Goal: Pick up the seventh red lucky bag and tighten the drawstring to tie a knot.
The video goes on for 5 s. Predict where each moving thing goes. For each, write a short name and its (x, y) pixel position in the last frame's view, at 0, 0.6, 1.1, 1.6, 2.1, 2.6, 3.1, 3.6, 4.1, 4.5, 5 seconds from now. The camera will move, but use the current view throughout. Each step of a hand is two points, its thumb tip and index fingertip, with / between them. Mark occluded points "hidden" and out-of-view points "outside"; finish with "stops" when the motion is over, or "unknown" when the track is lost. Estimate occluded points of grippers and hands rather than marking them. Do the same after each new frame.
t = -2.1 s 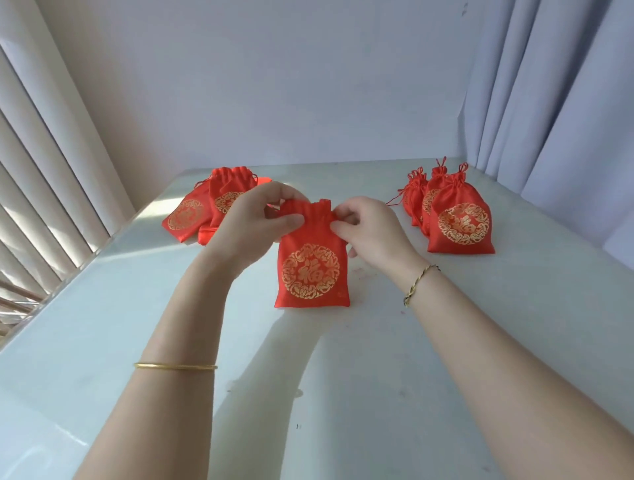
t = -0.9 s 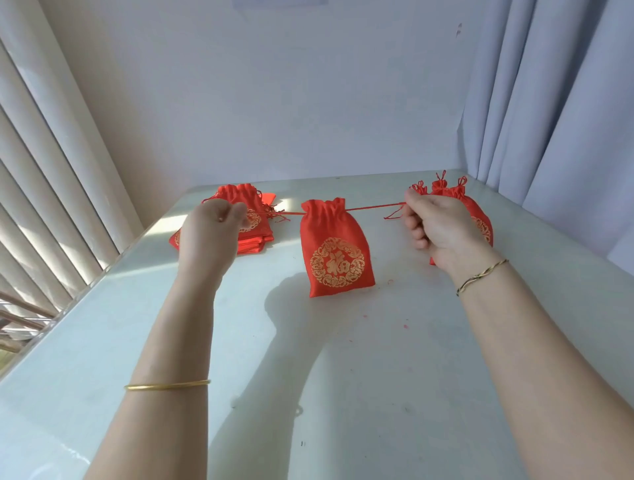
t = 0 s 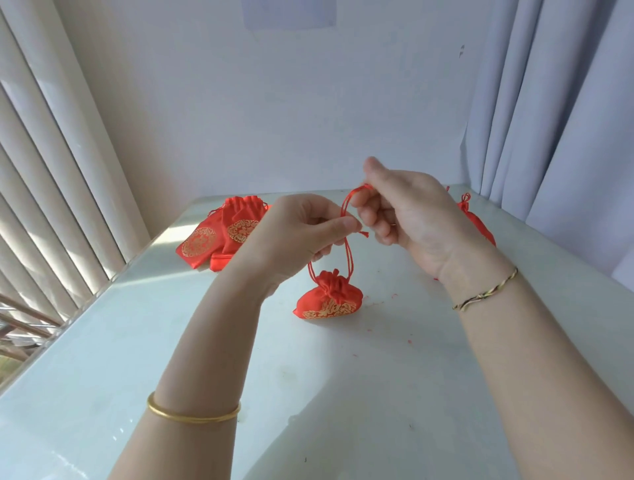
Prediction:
red drawstring lucky bag with gold emblem: (329, 298) (329, 297) (332, 286) (330, 311) (336, 295) (333, 273) (329, 301) (327, 293) (324, 291) stops
left hand: (355, 223)/(350, 235) (339, 219)/(344, 227) (339, 227)/(351, 211) (333, 209)/(349, 191) (304, 205)/(314, 223) (285, 195)/(315, 209) (337, 230)/(336, 239) (313, 213)/(318, 220) (304, 214)/(308, 211) (314, 220)/(333, 216) (328, 227)/(326, 224)
right hand: (363, 156)/(353, 201) (352, 224)/(338, 221) (356, 214)/(346, 209) (332, 219)/(326, 233) (374, 207)/(375, 220) (372, 246)/(370, 252) (342, 193)/(335, 216) (322, 232)/(328, 223) (315, 231)/(314, 232) (325, 231)/(335, 236) (323, 230)/(329, 234)

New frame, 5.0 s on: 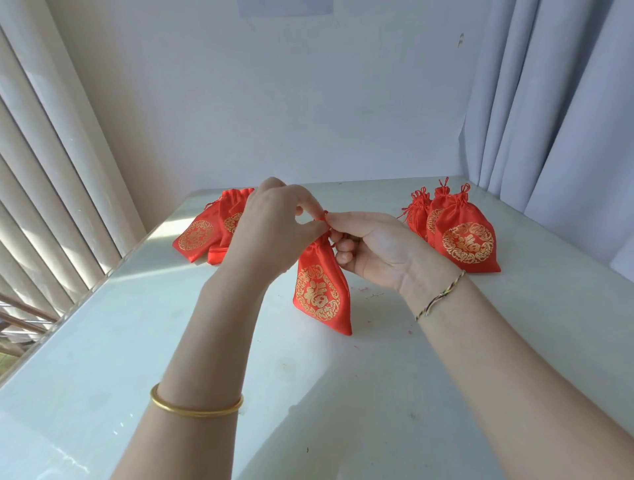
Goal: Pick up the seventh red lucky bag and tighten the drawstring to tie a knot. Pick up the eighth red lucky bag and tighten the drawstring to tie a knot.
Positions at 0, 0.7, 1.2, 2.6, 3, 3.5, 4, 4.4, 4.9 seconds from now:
red drawstring lucky bag with gold emblem: (321, 285) (328, 274) (382, 271) (474, 236) stops
red drawstring lucky bag with gold emblem: (233, 214) (233, 214) (233, 214) (244, 216) (253, 219) (349, 326) (329, 310) (321, 282) (326, 271)
left hand: (327, 217)/(326, 214) (299, 231)/(301, 235) (373, 213)/(375, 217) (240, 249)/(257, 230) (250, 242)/(267, 229) (297, 286)/(289, 270) (315, 238)/(319, 241) (310, 242)/(303, 215) (275, 232)/(288, 226)
right hand: (323, 221)/(329, 224) (348, 233)/(350, 235) (388, 269)/(399, 279) (325, 265)/(324, 259) (337, 259)/(334, 256) (373, 270)/(360, 259) (352, 266)/(325, 249) (362, 235)/(342, 219) (369, 228)/(362, 228)

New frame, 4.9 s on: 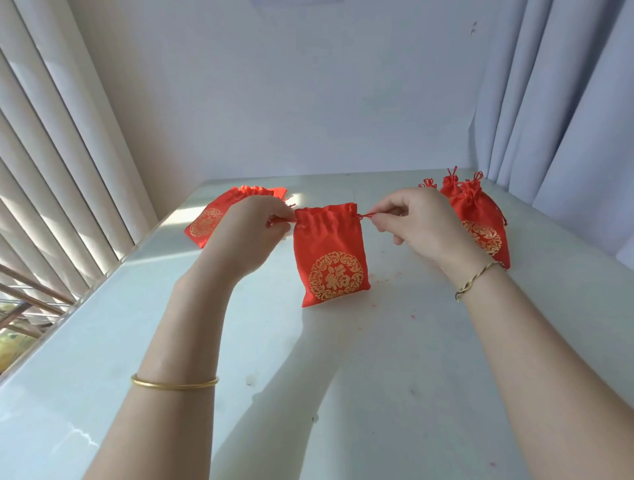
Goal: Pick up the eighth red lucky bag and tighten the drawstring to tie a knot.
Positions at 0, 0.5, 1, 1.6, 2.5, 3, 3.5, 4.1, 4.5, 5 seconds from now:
red drawstring lucky bag with gold emblem: (332, 255) (328, 255) (319, 238) (327, 286) (328, 286) (334, 277) (322, 287) (336, 258) (309, 294) (314, 296)
left hand: (283, 217)/(296, 212) (262, 213)/(266, 214) (224, 196)/(229, 218) (346, 202)/(350, 206) (327, 177)/(341, 184) (336, 206)/(358, 188) (325, 195)/(341, 188) (273, 201)/(276, 214) (315, 188)/(317, 209) (327, 204)/(327, 216)
right hand: (375, 216)/(368, 216) (393, 190)/(398, 217) (409, 201)/(415, 212) (358, 146)/(358, 177) (346, 187)/(346, 188) (356, 197)/(336, 195) (340, 198)/(341, 215) (378, 225)/(381, 233) (348, 178)/(346, 200) (345, 183)/(331, 201)

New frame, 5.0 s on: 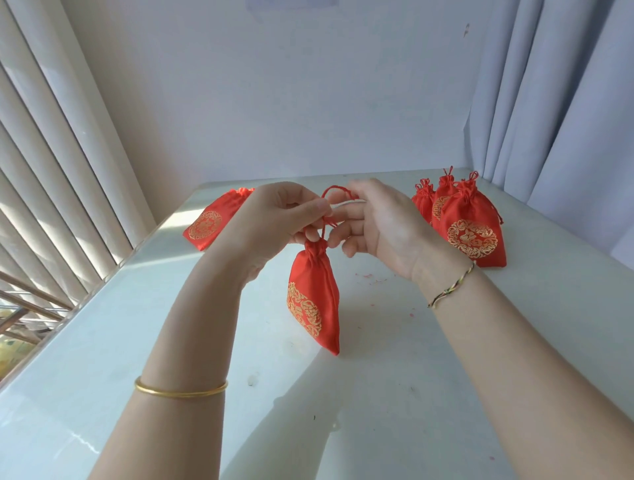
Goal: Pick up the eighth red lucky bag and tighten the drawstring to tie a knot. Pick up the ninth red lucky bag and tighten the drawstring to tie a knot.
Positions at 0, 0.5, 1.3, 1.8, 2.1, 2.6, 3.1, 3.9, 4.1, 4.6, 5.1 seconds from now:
red drawstring lucky bag with gold emblem: (314, 296) (317, 284) (332, 271) (327, 278) (331, 276) (328, 275) (394, 263) (471, 235) (473, 230) (483, 235) (483, 235)
red drawstring lucky bag with gold emblem: (211, 221) (211, 221) (211, 221) (211, 221) (211, 221) (211, 221) (211, 221) (211, 221) (211, 221) (211, 218) (235, 217)
left hand: (326, 204)/(326, 216) (311, 198)/(314, 209) (310, 207)/(335, 202) (329, 212)/(336, 207) (323, 214)/(322, 216) (307, 214)/(300, 229) (390, 211)/(399, 214) (450, 263)/(463, 251) (391, 252)/(400, 239) (248, 222)/(253, 219) (251, 219)/(255, 214)
right hand: (343, 184)/(330, 201) (306, 224)/(317, 214) (326, 213)/(337, 220) (329, 214)/(337, 220) (331, 213)/(335, 215) (357, 224)/(348, 210) (397, 266)/(411, 268) (479, 249)/(516, 235) (450, 237)/(463, 220) (313, 252)/(314, 240) (309, 232)/(313, 227)

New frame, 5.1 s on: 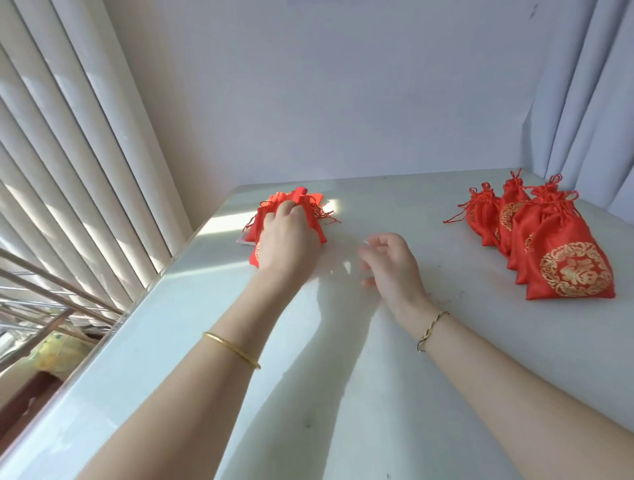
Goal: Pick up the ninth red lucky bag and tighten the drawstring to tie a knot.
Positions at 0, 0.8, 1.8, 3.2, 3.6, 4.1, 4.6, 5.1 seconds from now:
red drawstring lucky bag with gold emblem: (277, 226) (389, 295) (402, 304) (397, 310) (387, 301) (402, 313) (384, 332) (403, 279)
left hand: (296, 229)/(299, 223) (354, 250)/(372, 256) (346, 257)/(356, 257) (433, 230)/(438, 238) (402, 209)/(419, 221) (398, 232)/(399, 223) (392, 222)/(425, 204) (367, 205)/(379, 221)
right hand: (360, 244)/(363, 239) (406, 241)/(387, 243) (451, 222)/(456, 229) (437, 161)/(442, 176) (407, 227)/(401, 236) (435, 217)/(430, 256) (394, 235)/(391, 250) (437, 200)/(446, 223)

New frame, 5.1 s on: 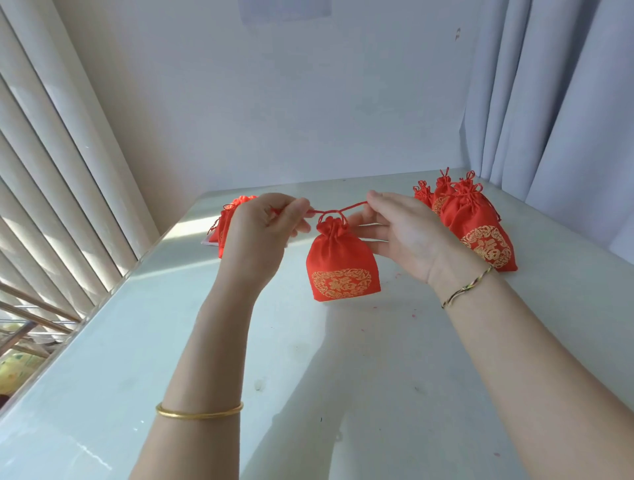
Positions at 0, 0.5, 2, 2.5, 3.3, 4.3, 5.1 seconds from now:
red drawstring lucky bag with gold emblem: (341, 263) (337, 258) (332, 275) (331, 276) (337, 282) (360, 261) (487, 247)
left hand: (302, 199)/(313, 213) (271, 192)/(288, 250) (315, 224)/(318, 232) (320, 246)/(309, 209) (321, 226)/(335, 223) (321, 229)/(327, 236) (467, 254)/(477, 241)
right hand: (363, 194)/(367, 213) (385, 218)/(382, 236) (318, 240)/(321, 234) (327, 235)/(321, 239) (327, 228)/(328, 231) (362, 223)/(362, 223) (502, 242)/(492, 230)

